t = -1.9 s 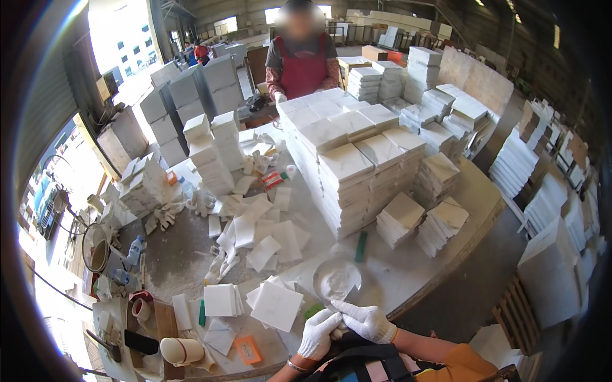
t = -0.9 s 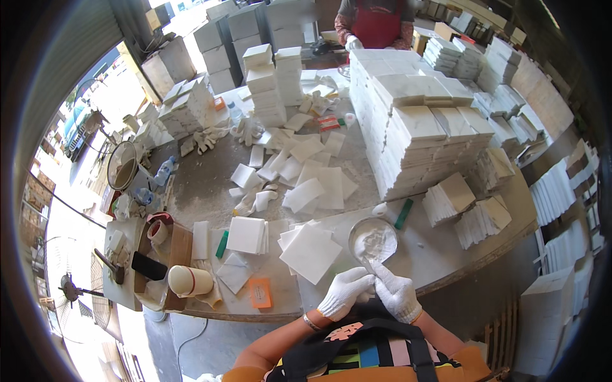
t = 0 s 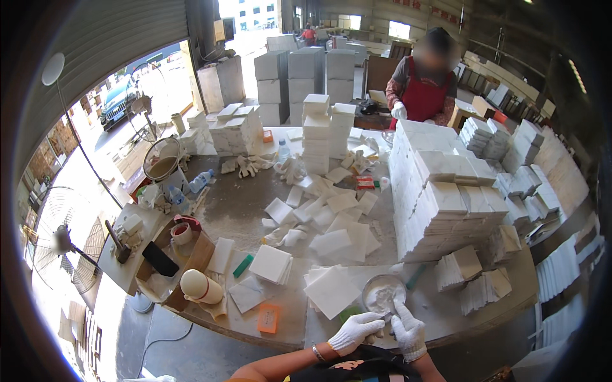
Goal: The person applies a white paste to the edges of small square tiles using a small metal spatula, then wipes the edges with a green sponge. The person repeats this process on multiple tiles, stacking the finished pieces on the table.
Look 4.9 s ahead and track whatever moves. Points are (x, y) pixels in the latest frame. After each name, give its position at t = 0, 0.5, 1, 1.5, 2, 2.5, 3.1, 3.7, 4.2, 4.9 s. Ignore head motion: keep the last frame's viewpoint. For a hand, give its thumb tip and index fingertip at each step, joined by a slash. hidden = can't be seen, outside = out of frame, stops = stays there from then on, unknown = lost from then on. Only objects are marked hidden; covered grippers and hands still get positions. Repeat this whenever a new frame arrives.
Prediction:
short metal spatula blade: hidden hidden hidden hidden hidden (417, 308) (407, 307) (402, 312) (407, 311) (407, 318)
right hand: (394, 319)/(395, 303) (392, 321)/(394, 304) (386, 323)/(389, 305) (393, 318)/(398, 300) (399, 322)/(405, 305) (414, 318)/(411, 312) (407, 316)/(405, 312) (402, 321)/(399, 313) (406, 319)/(405, 310) (406, 324)/(405, 315)

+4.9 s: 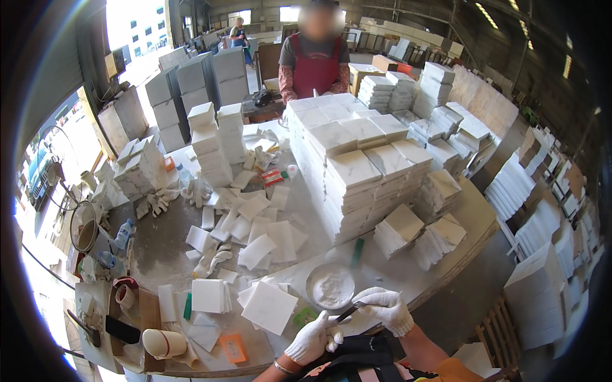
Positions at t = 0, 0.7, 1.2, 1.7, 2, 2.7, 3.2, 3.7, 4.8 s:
long metal spatula blade: (347, 312) (346, 325) (348, 315) (340, 302) (338, 305) (340, 301) (329, 299) (338, 310) (334, 309)
short metal spatula blade: (360, 304) hidden hidden hidden hidden hidden hidden (333, 294) hidden
left hand: (326, 312)/(350, 319) (335, 326)/(354, 331) (334, 323)/(343, 321) (329, 318)/(332, 312) (329, 320)/(333, 315) (326, 320)/(331, 317) (320, 315)/(326, 310) (339, 324)/(344, 322) (331, 322)/(336, 319)
right hand: (361, 310)/(356, 302) (365, 322)/(359, 314) (365, 315)/(358, 306) (344, 316)/(339, 302) (348, 308)/(344, 294) (339, 318)/(333, 305) (364, 288)/(363, 269) (346, 300)/(338, 293) (352, 295)/(348, 279)

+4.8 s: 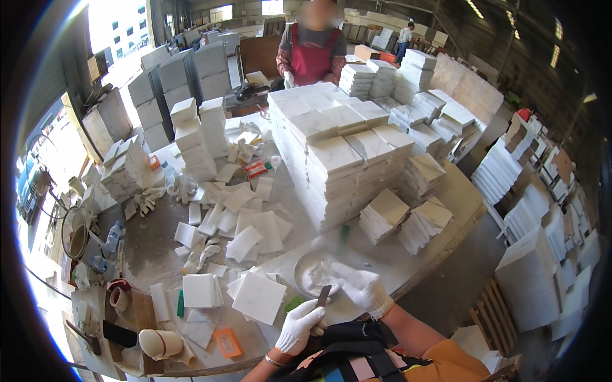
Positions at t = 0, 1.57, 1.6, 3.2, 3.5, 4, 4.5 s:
long metal spatula blade: (323, 296) (316, 296) (319, 294) (335, 284) (330, 287) (322, 293) (321, 293)
left hand: (321, 309)/(326, 306) (315, 307)/(321, 304) (317, 307)/(323, 305) (331, 297)/(338, 290) (335, 301)/(341, 295) (318, 305)/(324, 299) (317, 306)/(323, 301)
right hand: (340, 282)/(335, 265) (324, 290)/(319, 277) (327, 284)/(322, 271) (358, 268)/(352, 253) (349, 289)/(338, 275) (342, 282)/(338, 269) (351, 280)/(348, 263)

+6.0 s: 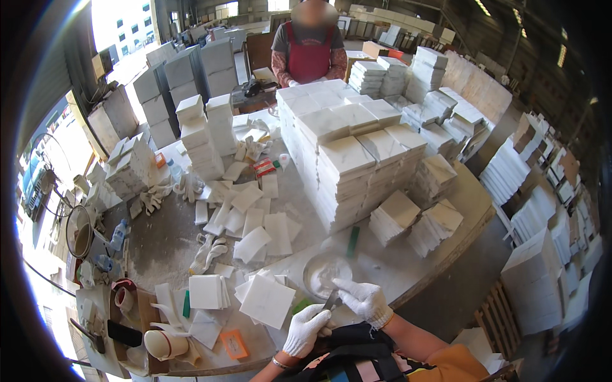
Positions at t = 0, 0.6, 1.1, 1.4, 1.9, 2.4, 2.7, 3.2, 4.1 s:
long metal spatula blade: (331, 300) (332, 298) (326, 294) (325, 289) (324, 289) (323, 293) (323, 292) (331, 291) (352, 294)
short metal spatula blade: hidden hidden hidden (361, 263) (359, 262) (345, 272) (340, 268) (338, 267) hidden
left hand: (327, 312)/(331, 316) (325, 314)/(328, 309) (319, 308)/(324, 306) (317, 306)/(321, 301) (317, 307)/(321, 303) (314, 309)/(321, 306) (314, 309)/(319, 305) (324, 308)/(330, 302) (302, 307)/(286, 280)
right hand: (341, 295)/(336, 281) (339, 296)/(334, 283) (361, 276)/(361, 260) (365, 278)/(367, 256) (357, 276)/(358, 269) (340, 276)/(339, 271) (338, 271)/(339, 266) (357, 283)/(353, 273) (354, 289)/(344, 289)

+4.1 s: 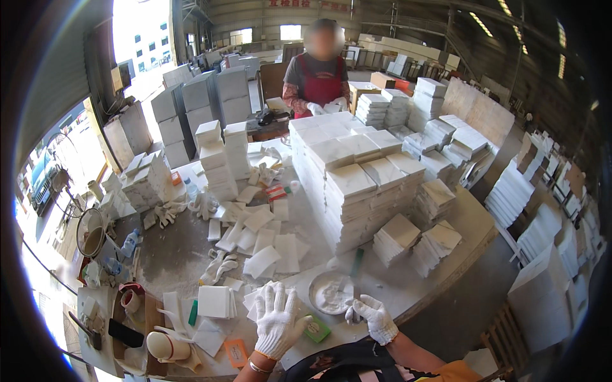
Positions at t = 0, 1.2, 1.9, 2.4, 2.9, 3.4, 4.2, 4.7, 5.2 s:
long metal spatula blade: (355, 308) hidden (297, 313) (308, 315) (328, 306) (336, 308) (334, 302) (345, 281) (347, 295)
square white marble tile: (279, 306) (276, 308) (276, 317) (282, 329) (289, 319) (288, 315) (314, 321) (309, 317) (310, 315)
left hand: (307, 318)/(293, 292) (289, 333)/(288, 319) (279, 335)/(273, 319) (263, 329)/(267, 318) (263, 312)/(269, 307) (260, 308)/(266, 302) (302, 319)/(303, 308) (295, 318)/(296, 308) (301, 319)/(299, 304)
right hand: (357, 302)/(347, 303) (299, 315)/(293, 293) (299, 321)/(286, 307) (303, 325)/(296, 315) (330, 311)/(323, 307) (334, 317)/(326, 313) (328, 310)/(323, 306) (351, 286)/(345, 287) (352, 299)/(350, 293)

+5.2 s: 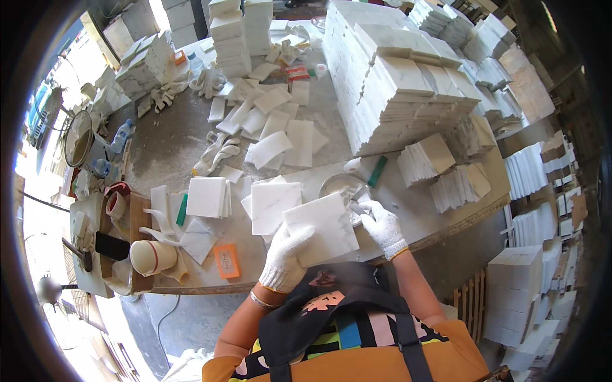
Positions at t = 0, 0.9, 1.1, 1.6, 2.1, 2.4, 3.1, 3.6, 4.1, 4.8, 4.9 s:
square white marble tile: (321, 230) (333, 239) (336, 241) (329, 238) (292, 214) (292, 218) (291, 219) (292, 220) (296, 217) stops
left hand: (309, 232)/(308, 212) (324, 244)/(326, 223) (326, 246)/(329, 227) (324, 238)/(322, 216) (259, 204)/(247, 178) (266, 204)/(260, 184) (304, 254)/(296, 200) (302, 250)/(296, 199) (301, 232)/(298, 195) (305, 237)/(299, 199) (304, 236)/(298, 200)
right hand: (363, 214)/(362, 206) (357, 194)/(353, 173) (378, 185)/(364, 177) (351, 228)/(342, 208) (312, 210)/(310, 186) (310, 212)/(306, 191) (318, 193)/(305, 193) (315, 239)/(315, 229) (306, 264)/(299, 237) (313, 255)/(307, 224) (314, 255)/(307, 222)

